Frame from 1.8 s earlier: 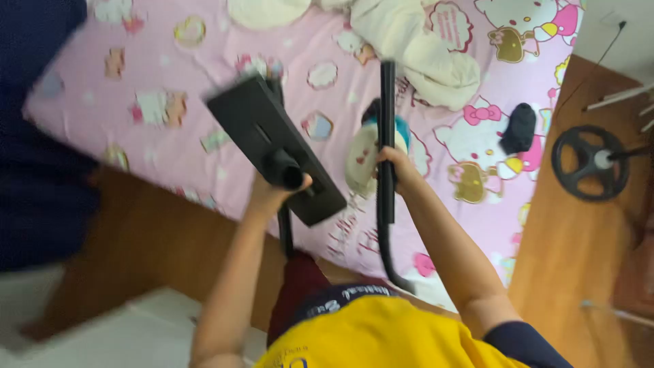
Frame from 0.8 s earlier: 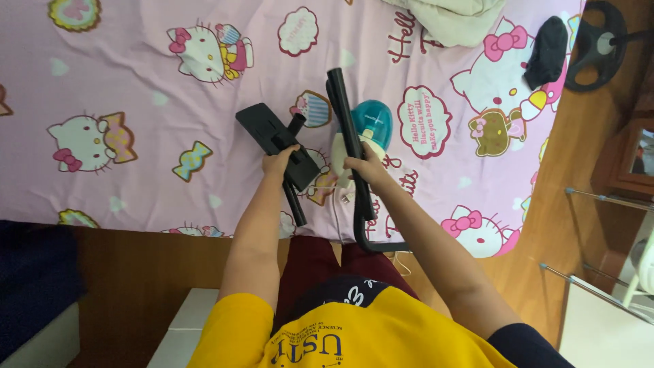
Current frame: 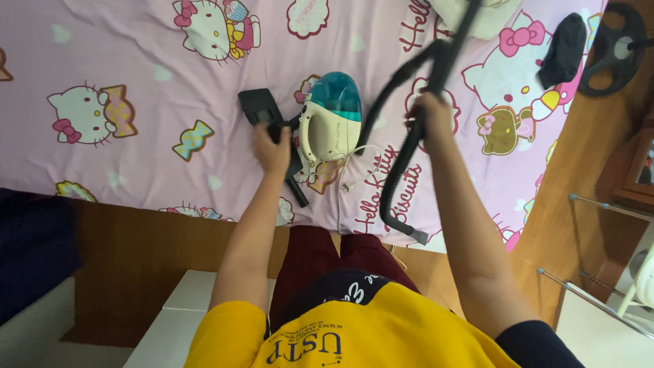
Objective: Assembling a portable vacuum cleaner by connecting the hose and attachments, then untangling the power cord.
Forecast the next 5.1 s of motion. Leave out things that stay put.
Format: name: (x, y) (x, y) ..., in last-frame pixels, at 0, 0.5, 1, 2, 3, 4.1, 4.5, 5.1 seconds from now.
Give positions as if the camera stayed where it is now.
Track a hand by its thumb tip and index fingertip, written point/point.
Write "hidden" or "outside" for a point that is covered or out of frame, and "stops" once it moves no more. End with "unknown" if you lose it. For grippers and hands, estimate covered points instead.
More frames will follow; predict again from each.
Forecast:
teal and cream vacuum cleaner: (331, 121) (331, 121) (331, 121) (331, 121) (342, 122) (323, 127) (326, 126) (312, 159)
black floor nozzle: (268, 125) (258, 134) stops
black flexible hose: (393, 184) (396, 112) (409, 83) (409, 83) (409, 83) (409, 83) (396, 97) (403, 95)
black extension tube: (441, 70) (471, 127) (443, 177) (428, 189) stops
left hand: (287, 128)/(264, 121) (316, 154)/(300, 142) (345, 202)/(339, 194) (267, 153)/(265, 140) (283, 142)/(280, 125) (283, 131)/(285, 120) (305, 127)/(295, 124) (296, 179)/(295, 163)
right hand: (421, 96)/(421, 92) (455, 138)/(456, 126) (439, 175)/(437, 178) (331, 161)/(332, 151) (321, 149)/(328, 143) (391, 159)/(391, 161) (424, 219)/(437, 232) (458, 179)/(468, 181)

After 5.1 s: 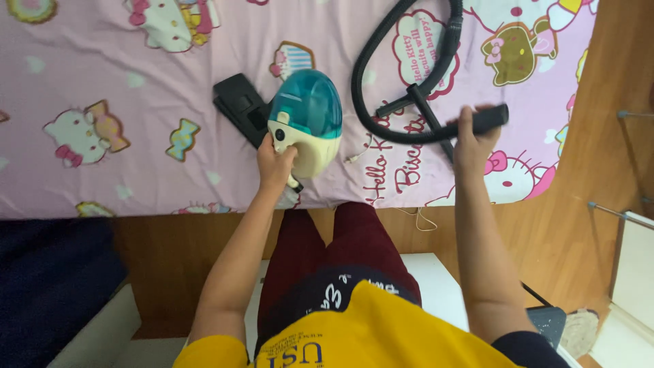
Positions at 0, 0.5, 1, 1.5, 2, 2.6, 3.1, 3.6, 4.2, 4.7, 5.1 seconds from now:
teal and cream vacuum cleaner: (306, 123) (283, 190) (261, 209) (276, 215) (276, 215) (280, 205) (311, 172) (324, 146) (324, 135) stops
black flexible hose: (386, 26) (375, 67) (393, 88) (413, 75) (414, 63) (408, 25) (436, 17) (322, 13) (455, 14) (454, 29) (457, 50)
black extension tube: (431, 121) (431, 121) (431, 121) (431, 121) (431, 121) (431, 121) (431, 121) (431, 121) (431, 121) (431, 121) (479, 103)
left hand: (293, 147)/(289, 131) (251, 221)/(245, 212) (236, 241)/(226, 236) (249, 243)/(238, 233) (249, 236)/(237, 229) (265, 228)/(252, 221) (300, 196)/(290, 187) (332, 161)/(321, 155) (331, 155)/(325, 146) (314, 160)/(305, 148) (319, 147)/(306, 128)
right hand: (469, 111)/(482, 109) (335, 139)/(339, 126) (319, 161)/(276, 158) (337, 174)/(315, 159) (335, 171)/(318, 158) (379, 128)/(380, 117) (399, 110)/(394, 89) (408, 111)/(409, 86) (397, 98)/(396, 83) (403, 130)/(397, 118) (475, 120)/(496, 106)

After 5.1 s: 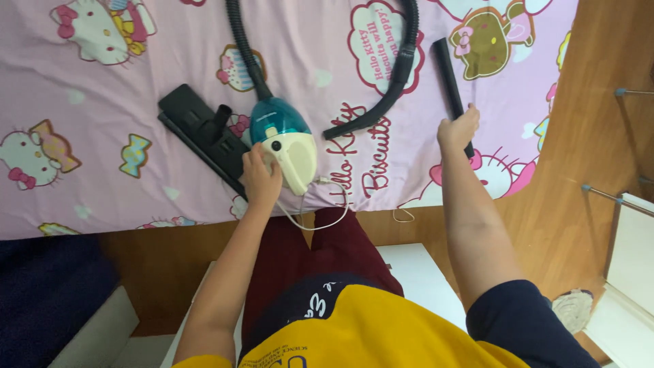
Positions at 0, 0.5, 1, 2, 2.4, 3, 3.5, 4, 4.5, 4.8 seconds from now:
teal and cream vacuum cleaner: (283, 143) (283, 143) (296, 143) (295, 147) (293, 147) (290, 148) (293, 156) (303, 158) (306, 154) (326, 191)
black flexible hose: (409, 31) (409, 31) (409, 31) (409, 31) (409, 31) (409, 31) (409, 31) (393, 45) (388, 34) (380, 28)
black extension tube: (454, 97) (429, 124) (396, 161) (402, 141) (399, 135) (396, 130) (390, 133) stops
left hand: (275, 162)/(259, 143) (276, 169)/(257, 146) (310, 154)/(308, 152) (306, 164)/(304, 159) (300, 165)/(301, 159) (294, 166)/(295, 160) (307, 183)/(303, 173) (318, 191)/(309, 184) (323, 190)/(313, 184) (335, 220)/(332, 213)
right hand: (448, 118)/(469, 103) (414, 138)/(430, 136) (383, 164)/(393, 167) (388, 149)/(405, 149) (380, 148)/(396, 147) (372, 144)/(380, 149) (342, 125)/(349, 125) (274, 112)/(286, 109) (275, 97)/(288, 97) (236, 44)/(247, 49)

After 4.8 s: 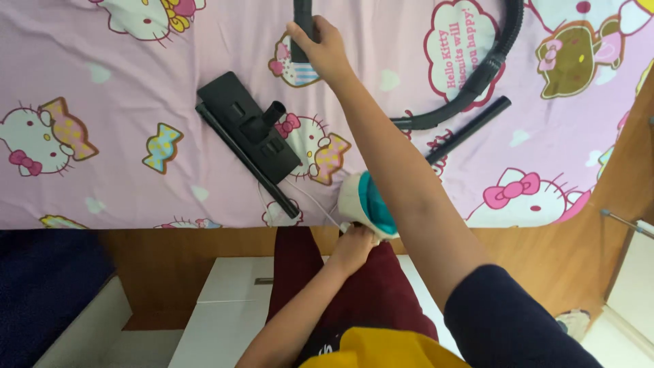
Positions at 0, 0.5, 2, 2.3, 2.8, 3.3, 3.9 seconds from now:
teal and cream vacuum cleaner: (366, 204) (346, 158) stops
black floor nozzle: (250, 127) (250, 127) (254, 145) (262, 206) (238, 224) (268, 194) (287, 206)
black flexible hose: (511, 26) (501, 45) (526, 78) (471, 69) (424, 126) (486, 55) (533, 47)
left hand: (375, 238)/(370, 230) (353, 192)/(345, 187) (272, 154)/(258, 136) (266, 218)/(249, 203) (257, 251)/(250, 236) (285, 218)/(282, 204) (301, 225)/(301, 209)
right hand: (295, 26)/(303, 33) (378, 80)/(375, 85) (487, 164)/(492, 157) (508, 212)/(488, 211) (425, 234)/(423, 227) (455, 179)/(463, 171) (452, 150)/(468, 145)

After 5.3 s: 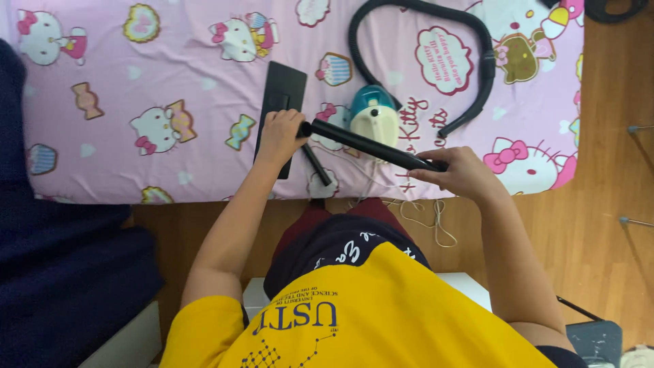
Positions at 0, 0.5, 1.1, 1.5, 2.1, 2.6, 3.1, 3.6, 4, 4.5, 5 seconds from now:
black floor nozzle: (280, 119) (230, 148) (207, 152) (245, 208) (242, 229) (254, 191) (252, 193) (245, 185) (216, 165) (215, 169) (211, 177)
black extension tube: (312, 158) (312, 158) (312, 158) (312, 158) (300, 131) (343, 119) (352, 114) (361, 118) (327, 185) (318, 188) (322, 184)
black extension tube: (376, 149) (315, 174) (336, 138) (328, 113) stops
left hand: (306, 137)/(303, 122) (265, 166)/(262, 153) (240, 153)/(229, 136) (264, 198)/(254, 192) (260, 218)/(251, 212) (281, 176)/(269, 171) (284, 185)/(274, 179) (277, 172)/(269, 164) (251, 159)/(243, 155) (257, 173)/(249, 168) (260, 179)/(251, 179)
right hand: (413, 175)/(417, 160) (356, 198)/(360, 183) (357, 161)/(372, 155) (332, 136)/(345, 126) (304, 160)/(315, 154) (295, 146)/(305, 138) (309, 152)/(318, 145) (340, 139)/(348, 133) (336, 186)/(347, 179) (320, 189)/(333, 178) (326, 183)/(343, 182)

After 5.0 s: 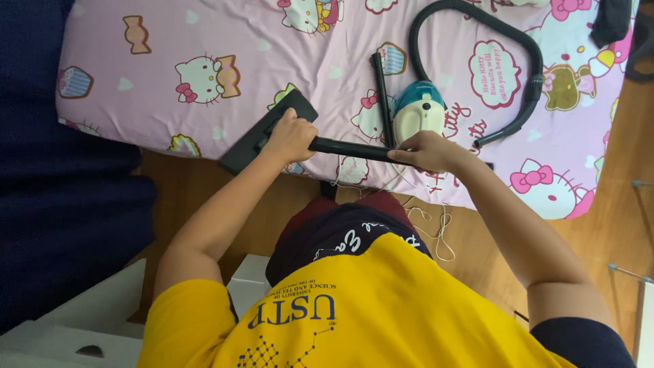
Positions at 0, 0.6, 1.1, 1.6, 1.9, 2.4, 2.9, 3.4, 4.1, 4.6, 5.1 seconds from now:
black floor nozzle: (268, 132) (267, 112) (344, 95) (297, 109) (284, 122) (214, 118) (144, 92) (119, 87) (176, 80) (230, 95) (200, 82)
black extension tube: (393, 155) (376, 172) (379, 163) (341, 162) (319, 170) (270, 143) (236, 113) (221, 111) (260, 96) (296, 88) (283, 86)
black extension tube: (383, 101) (383, 101) (383, 101) (378, 95) (369, 97) (356, 114) (392, 145) (386, 145) (448, 102) (473, 126) (470, 126)
left hand: (314, 145)/(307, 143) (306, 129)/(306, 129) (362, 137)/(369, 147) (329, 147)/(331, 154) (309, 156)/(309, 158) (253, 132)/(258, 137) (228, 98)/(227, 101) (226, 98)/(222, 101) (247, 81)/(251, 85) (282, 75)/(289, 78) (269, 71)/(275, 76)
right hand: (391, 157)/(403, 162) (372, 166)/(375, 186) (366, 169)/(374, 170) (365, 141)/(368, 133) (360, 135)/(367, 113) (374, 140)/(374, 131) (379, 151)/(395, 146) (378, 157)/(399, 148) (433, 99)/(439, 105) (426, 116)/(449, 102) (422, 116)/(441, 104)

